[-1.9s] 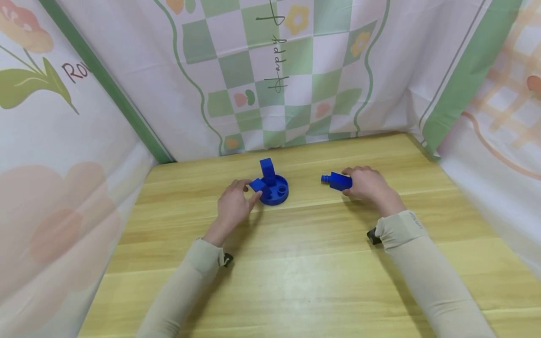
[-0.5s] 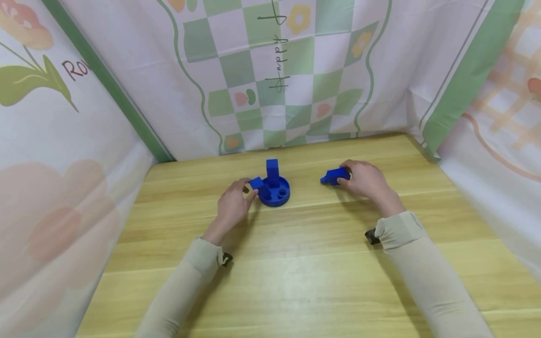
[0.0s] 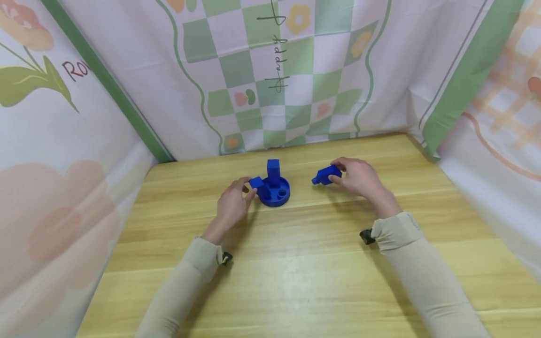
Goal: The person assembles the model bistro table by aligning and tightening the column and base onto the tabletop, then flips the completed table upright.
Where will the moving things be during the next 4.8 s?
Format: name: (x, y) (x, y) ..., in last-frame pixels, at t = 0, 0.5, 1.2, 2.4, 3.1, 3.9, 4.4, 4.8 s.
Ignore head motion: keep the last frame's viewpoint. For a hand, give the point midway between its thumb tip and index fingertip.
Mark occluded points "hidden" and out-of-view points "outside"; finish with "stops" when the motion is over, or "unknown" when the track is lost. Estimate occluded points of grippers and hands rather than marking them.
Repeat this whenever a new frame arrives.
blue square table leg with threaded tip: (327, 175) (315, 174) (306, 176) (289, 182) (282, 186) (279, 185) stops
right hand: (342, 171) (329, 171) (319, 172) (299, 180) (292, 184) (289, 181) (288, 180) (292, 178)

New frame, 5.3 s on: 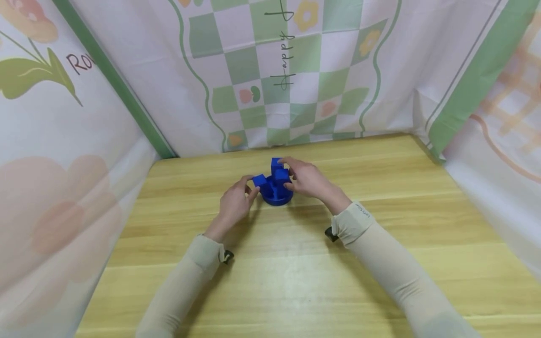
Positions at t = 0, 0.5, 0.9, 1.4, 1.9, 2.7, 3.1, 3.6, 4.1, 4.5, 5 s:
right hand: (293, 174) (298, 177) (295, 180) (295, 184) (290, 183) (297, 178) (295, 178) (299, 184) (299, 185) (298, 185) (304, 186)

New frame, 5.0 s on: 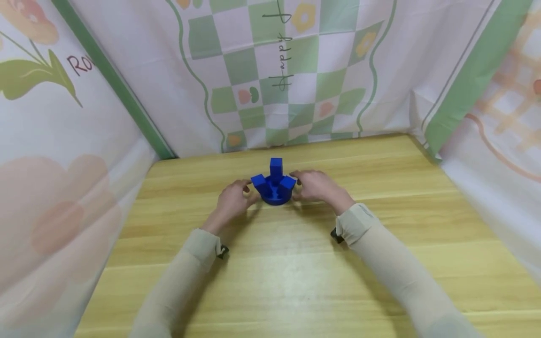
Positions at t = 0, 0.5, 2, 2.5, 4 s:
blue round model tabletop with attached legs: (276, 191) (275, 190) (273, 180) (275, 174) (283, 178)
blue square table leg with threaded tip: (286, 186) (286, 186) (285, 167) (286, 160) (286, 198)
left hand: (267, 188) (273, 196) (271, 188) (272, 180) (278, 181)
right hand: (302, 186) (302, 194) (297, 180) (302, 172) (311, 178)

